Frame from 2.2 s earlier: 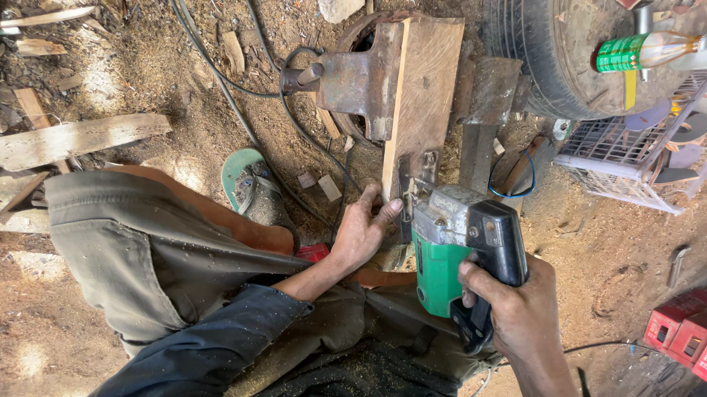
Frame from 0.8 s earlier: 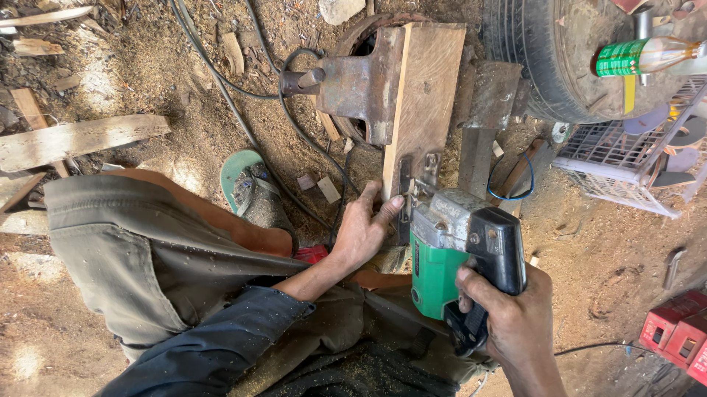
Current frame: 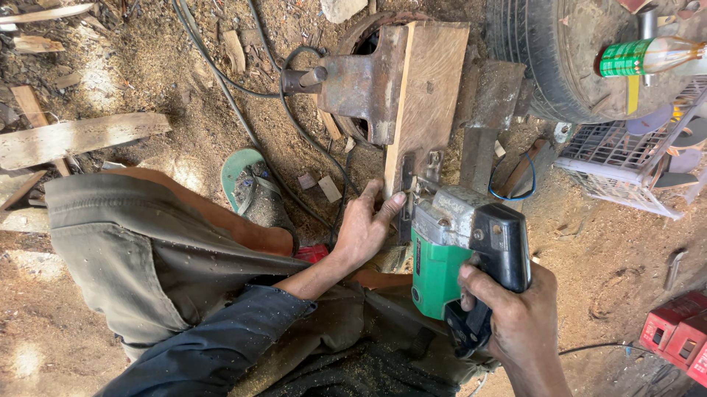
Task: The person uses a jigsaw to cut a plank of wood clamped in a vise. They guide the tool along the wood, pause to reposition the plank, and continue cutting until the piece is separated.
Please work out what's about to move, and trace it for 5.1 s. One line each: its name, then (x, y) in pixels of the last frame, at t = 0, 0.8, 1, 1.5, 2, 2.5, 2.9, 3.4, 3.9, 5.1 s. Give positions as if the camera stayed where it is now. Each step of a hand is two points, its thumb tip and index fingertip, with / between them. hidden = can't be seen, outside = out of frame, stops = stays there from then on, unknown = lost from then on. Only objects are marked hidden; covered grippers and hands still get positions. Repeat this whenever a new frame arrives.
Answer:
right hand: (466, 278)/(467, 267) (467, 276)/(468, 264) (466, 276)/(467, 264) (466, 275)/(468, 263) (466, 273)/(469, 260) (466, 271)/(468, 260) (464, 270)/(467, 256) stops

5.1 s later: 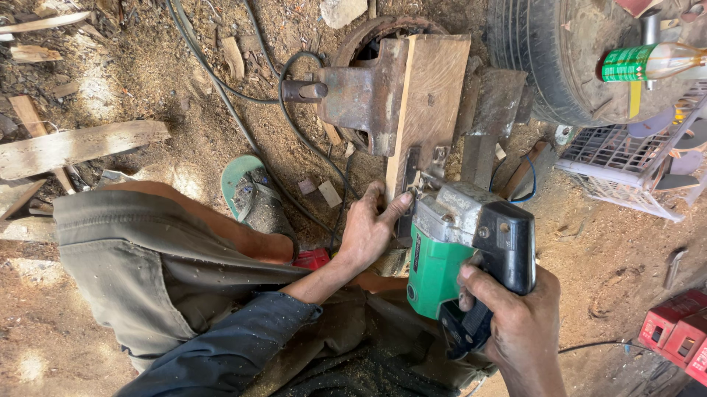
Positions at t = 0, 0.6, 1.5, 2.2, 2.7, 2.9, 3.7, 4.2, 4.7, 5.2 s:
green and black jigsaw: (458, 243) (457, 239) (456, 237) (457, 237) (456, 235) (456, 233) (458, 233) (458, 231) (459, 229) (461, 225)
left hand: (408, 196)/(394, 197) (405, 195)/(392, 195) (404, 195)/(394, 206) (405, 192)/(394, 200) (406, 191)/(391, 209) (406, 190)/(392, 208) (407, 187)/(392, 208) (407, 186)/(393, 209) stops
right hand: (469, 277)/(472, 263) (467, 274)/(469, 259) (466, 272)/(468, 258) (466, 272)/(470, 258) (467, 268)/(470, 255) (467, 269)/(470, 254) (468, 267)/(472, 251) (468, 265)/(471, 251) (468, 263)/(471, 248) (470, 257)/(476, 243)

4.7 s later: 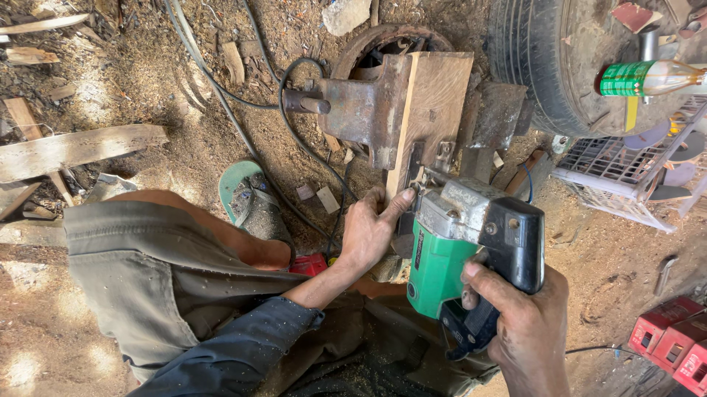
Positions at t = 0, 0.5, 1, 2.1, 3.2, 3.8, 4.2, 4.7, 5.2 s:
green and black jigsaw: (463, 239) (465, 235) (473, 229) (568, 281) (430, 209) (521, 243) (545, 245) (516, 237) (497, 260)
left hand: (410, 192)/(395, 215) (411, 189)/(395, 212) (407, 181)/(393, 187) (386, 279)/(378, 261) (400, 190)/(347, 159) (419, 202)/(372, 163) (445, 237)/(394, 173) (443, 240)/(398, 178) (437, 232)/(390, 174)
right hand: (472, 274)/(475, 259) (474, 268)/(479, 253) (481, 250)/(485, 235) (564, 293)/(571, 287) (440, 230)/(440, 218) (522, 262)/(528, 250) (562, 292)/(567, 272) (536, 284)/(543, 268) (509, 297)/(513, 281)

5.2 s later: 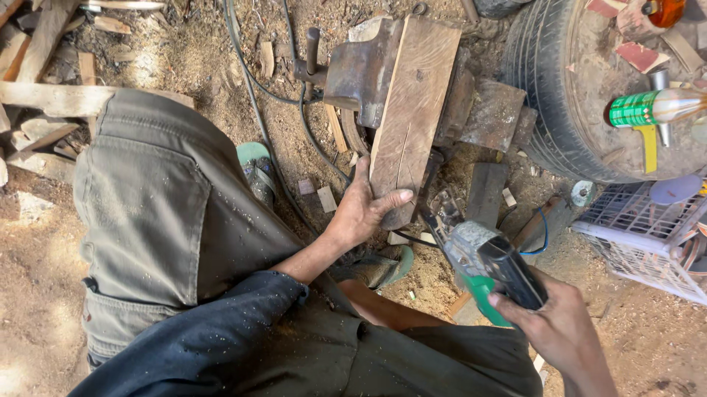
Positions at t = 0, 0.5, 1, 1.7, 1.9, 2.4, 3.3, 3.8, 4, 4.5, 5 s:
green and black jigsaw: (482, 259) (470, 264) (472, 261) (514, 205) (510, 193) (511, 192) (517, 189) (517, 186) stops
left hand: (410, 194)/(379, 152) (410, 194)/(378, 149) (413, 189)/(381, 144) (426, 187)/(393, 153) (426, 180)/(394, 157) (424, 177)/(395, 158) (423, 178)/(395, 161) (422, 181)/(395, 164) (422, 180)/(395, 164) (423, 179)/(395, 164) (423, 180)/(397, 169)
right hand: (491, 299)/(500, 289) (477, 294)/(481, 285) (475, 286)/(478, 276) (543, 254)/(550, 229) (537, 242)/(552, 222) (538, 235)/(551, 223) (557, 234)/(559, 216) (563, 237)/(560, 218) (562, 236)/(553, 216) stops

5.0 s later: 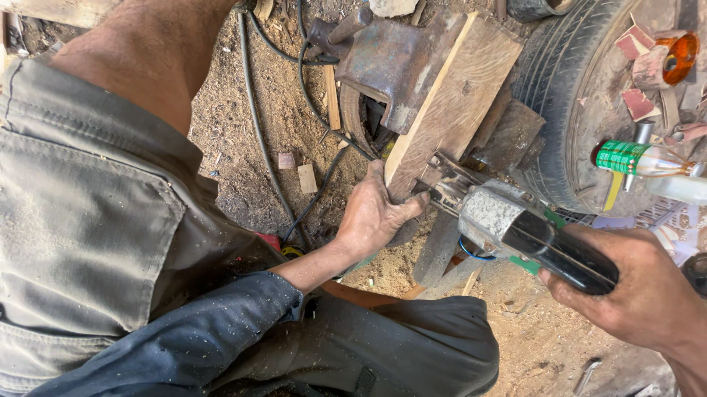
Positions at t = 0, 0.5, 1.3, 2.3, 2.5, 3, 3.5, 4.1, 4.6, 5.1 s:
left hand: (428, 199)/(393, 172) (426, 196)/(394, 174) (424, 195)/(394, 177) (421, 191)/(394, 175) (420, 190)/(393, 174) (419, 189)/(392, 174) stops
right hand: (546, 288)/(545, 264) (546, 290)/(545, 267) (547, 291)/(549, 271) (539, 287)/(540, 267) (539, 287)/(541, 270) (538, 286)/(536, 259) (538, 285)/(538, 260) (537, 286)/(539, 265) (531, 280)/(539, 254) (535, 279)/(537, 256)

